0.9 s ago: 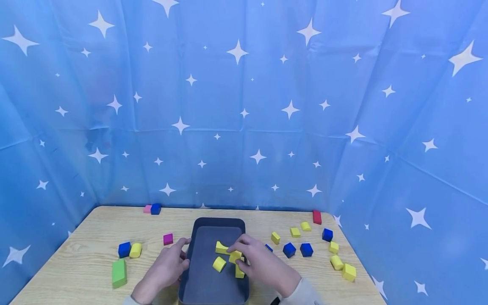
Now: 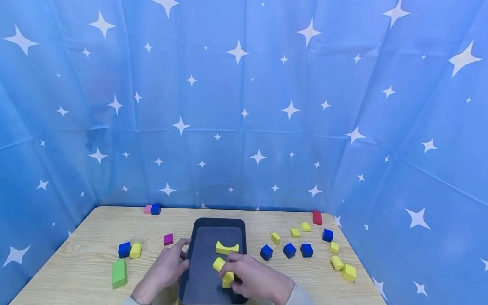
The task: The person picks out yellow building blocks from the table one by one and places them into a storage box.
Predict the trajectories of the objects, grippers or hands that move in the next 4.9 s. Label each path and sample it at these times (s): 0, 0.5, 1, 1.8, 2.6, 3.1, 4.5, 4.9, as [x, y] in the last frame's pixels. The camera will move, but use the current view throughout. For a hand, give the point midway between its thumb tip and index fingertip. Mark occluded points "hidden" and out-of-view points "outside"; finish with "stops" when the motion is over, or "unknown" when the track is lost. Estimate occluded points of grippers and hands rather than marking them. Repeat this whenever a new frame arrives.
right hand: [229, 285] [229, 286] [229, 280] [237, 264] [257, 241] [269, 234] [278, 237] [278, 238]

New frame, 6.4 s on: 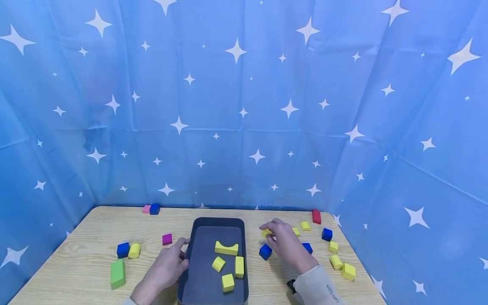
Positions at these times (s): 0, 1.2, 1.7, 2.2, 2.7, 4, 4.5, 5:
small yellow rectangular block: [267, 233] [234, 257] [230, 263] [229, 269] stops
right hand: [269, 234] [237, 259] [232, 266] [232, 264] [242, 251] [325, 249] [345, 262] [346, 268]

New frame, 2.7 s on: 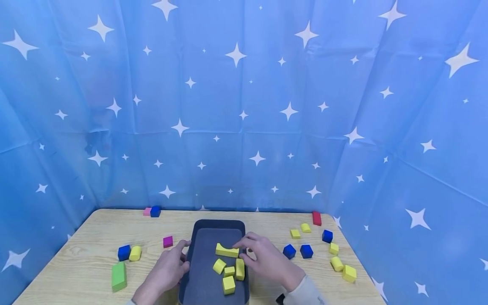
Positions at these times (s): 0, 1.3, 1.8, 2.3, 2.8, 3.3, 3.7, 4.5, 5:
yellow cube block: [349, 274] hidden [349, 269] [348, 270] [345, 271] [342, 261] [325, 255] [266, 258] [245, 270]
yellow cylinder block: [337, 263] [337, 263] [337, 263] [337, 263] [332, 265] [329, 258] stops
right hand: [243, 253] [326, 251] [346, 263] [347, 270] [346, 270] [342, 261] [323, 253] [266, 259] [245, 272]

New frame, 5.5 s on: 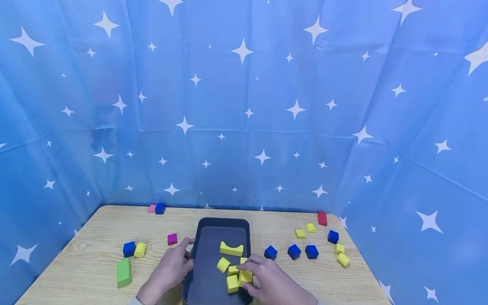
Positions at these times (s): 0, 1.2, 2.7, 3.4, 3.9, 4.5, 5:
yellow cube block: [246, 278] [238, 286] stops
right hand: [245, 281] [250, 276] [289, 253] [321, 240] [332, 242] [339, 246] [338, 248]

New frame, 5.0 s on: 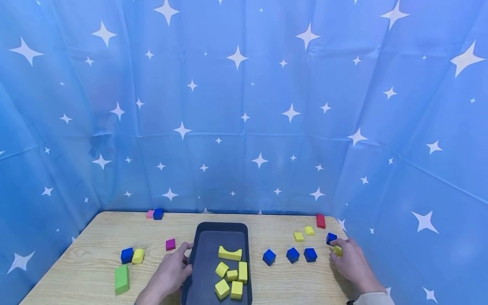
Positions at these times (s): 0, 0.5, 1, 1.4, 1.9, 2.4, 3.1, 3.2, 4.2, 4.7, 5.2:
small yellow cube block: [337, 251] [335, 251] [333, 250] [329, 246] [309, 243] [280, 252] [243, 273] [237, 275] [208, 295] stops
right hand: [337, 250] [335, 253] [333, 250] [329, 245] [309, 246] [281, 254] [243, 277] [235, 281] [209, 297] [213, 292] [221, 283]

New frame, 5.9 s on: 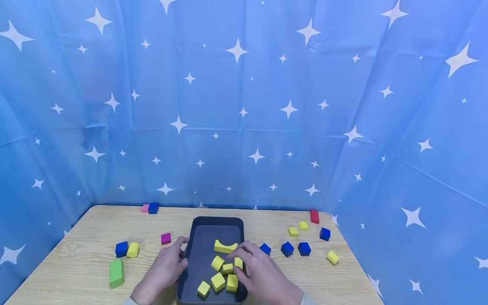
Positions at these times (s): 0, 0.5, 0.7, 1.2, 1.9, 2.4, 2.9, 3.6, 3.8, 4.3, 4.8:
yellow cylinder block: [332, 257] [332, 257] [332, 257] [332, 257] [332, 255] [332, 254] [329, 254] [327, 253] [326, 253] [320, 250] [311, 247]
right hand: [237, 265] [259, 257] [270, 256] [295, 248] [326, 245] [331, 251] [331, 256] [329, 256] [328, 255] [321, 250] [311, 246]

